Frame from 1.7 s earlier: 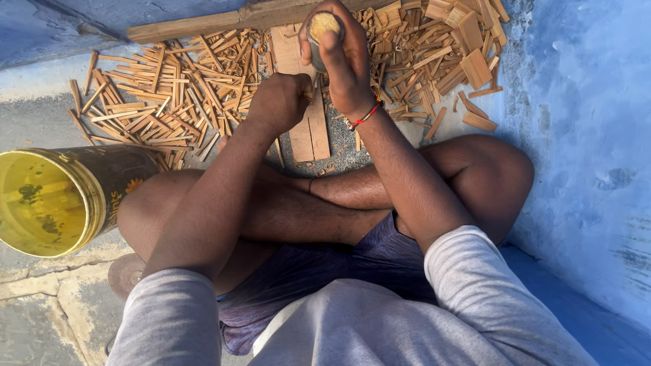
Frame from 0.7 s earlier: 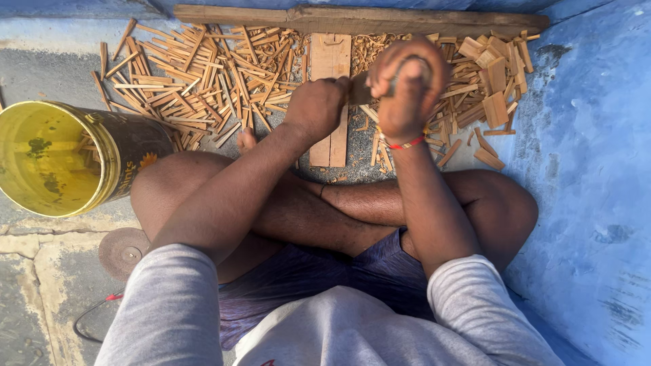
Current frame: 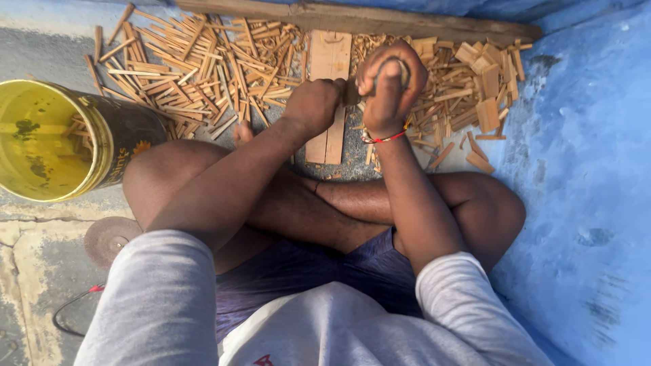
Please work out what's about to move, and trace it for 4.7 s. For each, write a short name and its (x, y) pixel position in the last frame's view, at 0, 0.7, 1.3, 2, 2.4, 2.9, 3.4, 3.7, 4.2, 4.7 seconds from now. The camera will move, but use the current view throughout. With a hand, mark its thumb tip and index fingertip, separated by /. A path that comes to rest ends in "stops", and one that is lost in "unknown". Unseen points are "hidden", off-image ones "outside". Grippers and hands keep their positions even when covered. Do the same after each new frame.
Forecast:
knife with a dark curved blade and wrapped wooden handle: (366, 84) (370, 89) (385, 89) (378, 87) (373, 90) (377, 89) (376, 89) (377, 88) (376, 89) (366, 85)
left hand: (335, 100)/(339, 91) (337, 101)/(340, 94) (329, 99)/(334, 93) (339, 108)/(338, 108) (338, 108)/(335, 106) (339, 107)/(339, 106) (338, 110)/(339, 100) (338, 105)/(340, 102) (332, 104)/(339, 99) (336, 101)/(339, 96)
right hand: (394, 67)/(376, 71) (405, 90)/(385, 87) (434, 63)/(409, 71) (414, 66)/(391, 72) (409, 70)/(386, 75) (404, 73)/(382, 78) (408, 67)/(384, 74) (407, 63)/(384, 71) (404, 75)/(380, 77) (376, 76)/(364, 81)

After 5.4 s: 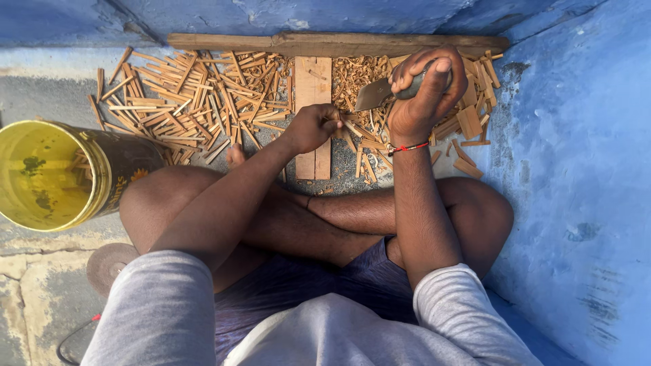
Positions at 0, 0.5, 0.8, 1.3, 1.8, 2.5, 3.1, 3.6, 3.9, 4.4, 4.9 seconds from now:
knife with a dark curved blade and wrapped wooden handle: (393, 89) (429, 113) (484, 152) (511, 208) (577, 236) (511, 166) (449, 162) (443, 151) (443, 145) (444, 142) (445, 137)
left hand: (339, 123)/(337, 127) (354, 106)/(354, 85) (317, 111)/(321, 85) (113, 218)/(137, 193) (198, 210)/(235, 206) (221, 213)/(248, 219) (209, 186)/(237, 199) (208, 170)/(232, 188) (191, 164)/(215, 183) (159, 138)/(186, 166) (217, 18)/(220, 27)
right hand: (446, 63)/(417, 73) (488, 97)/(455, 97) (575, 151)/(520, 135) (646, 211)/(573, 187) outside/(649, 213) (558, 145)/(526, 143) (489, 135)/(471, 139) (487, 121)/(475, 124) (486, 111)/(480, 109) (482, 110)/(475, 111) (463, 108)/(471, 113)

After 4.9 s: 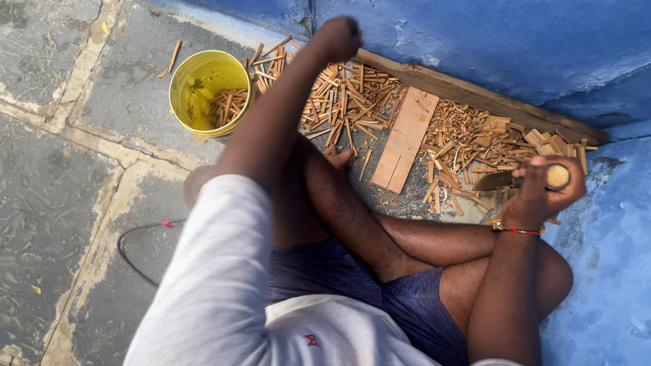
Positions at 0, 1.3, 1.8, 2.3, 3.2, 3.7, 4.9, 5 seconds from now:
knife with a dark curved blade and wrapped wooden handle: (514, 179) (609, 212) (613, 212) (592, 206) (464, 149) (455, 141) (450, 140) (447, 140)
small flat wooden piece: hidden hidden (526, 151) (483, 158) (412, 161) (410, 165) (417, 160) (416, 161)
left hand: (357, 41)/(355, 49) (486, 152)/(503, 156) (520, 156)/(531, 144) (495, 141)/(480, 149) (408, 165)/(413, 160) (406, 169)/(409, 165) (411, 162)/(412, 158) (411, 163)/(413, 159)
right hand: (539, 155)/(544, 166) (649, 195)/(630, 207) outside/(632, 207) (633, 187)/(615, 200) (499, 120)/(493, 124) (498, 124)/(461, 128) (477, 126)/(455, 132) (475, 125)/(453, 133)

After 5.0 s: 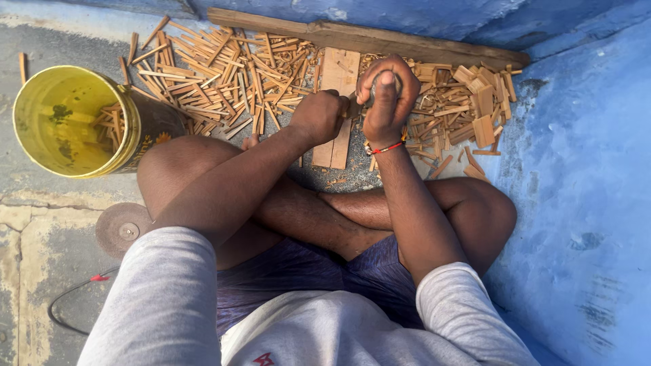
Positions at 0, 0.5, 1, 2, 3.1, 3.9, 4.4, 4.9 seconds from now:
right hand: (389, 75)/(371, 84) (395, 90)/(371, 91) (405, 99)/(380, 98) (389, 71)/(368, 76) (411, 99)/(388, 79) (418, 101)/(384, 83) (401, 81)/(372, 81) (413, 102)/(380, 93)

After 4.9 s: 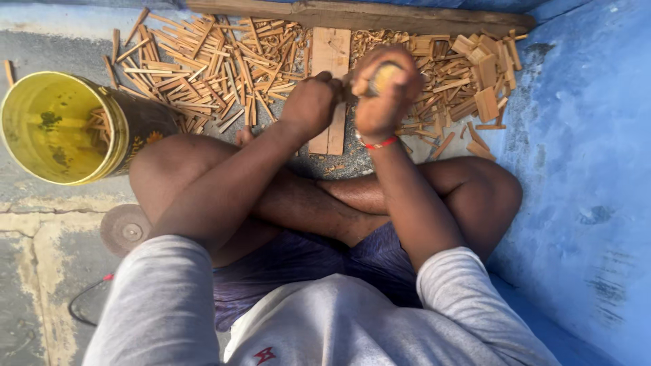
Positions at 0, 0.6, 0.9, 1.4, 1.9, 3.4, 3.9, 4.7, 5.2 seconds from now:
knife with a dark curved blade and wrapped wooden handle: (364, 83) (363, 83) (383, 87) (360, 85) (362, 73) (344, 80) (384, 81) (398, 80) (367, 83)
small flat wooden piece: hidden hidden hidden hidden hidden hidden hidden (350, 88) (340, 101)
left hand: (329, 99)/(336, 95) (336, 97)/(339, 94) (332, 101)/(336, 96) (328, 98)/(337, 93) (325, 96)/(333, 90) (330, 98)/(335, 91) (322, 88)/(325, 86) (338, 93)/(346, 85) (339, 107)/(339, 107)
right hand: (407, 78)/(373, 70) (396, 75)/(374, 61) (422, 98)/(385, 88) (402, 74)/(375, 57) (402, 66)/(371, 59) (365, 68)/(344, 73) (446, 71)/(416, 63) (466, 64)/(427, 61) (413, 62)/(384, 67)

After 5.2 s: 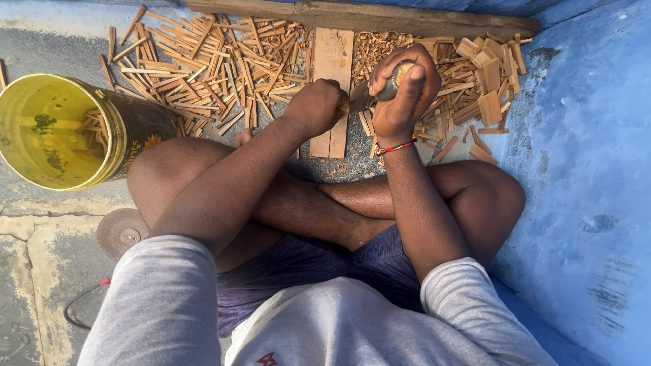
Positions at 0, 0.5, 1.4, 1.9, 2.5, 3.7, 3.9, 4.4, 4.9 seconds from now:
knife with a dark curved blade and wrapped wooden handle: (374, 91) (373, 89) (376, 88) (377, 88) (380, 82) (379, 83) (366, 88) (374, 84) (378, 77)
left hand: (343, 112)/(342, 111) (342, 111)/(341, 109) (342, 107)/(344, 107) (345, 109)/(344, 106) (338, 105)/(342, 102) (340, 101)/(344, 97) (341, 101)/(342, 99) (339, 96)/(348, 96) (341, 97)/(346, 93)
right hand: (422, 71)/(391, 74) (419, 67)/(388, 70) (422, 59)/(391, 64) (425, 61)/(392, 66) (419, 55)/(390, 61) (419, 62)/(389, 60) (404, 71)/(376, 70) (425, 81)/(392, 74) (424, 66)/(391, 62)

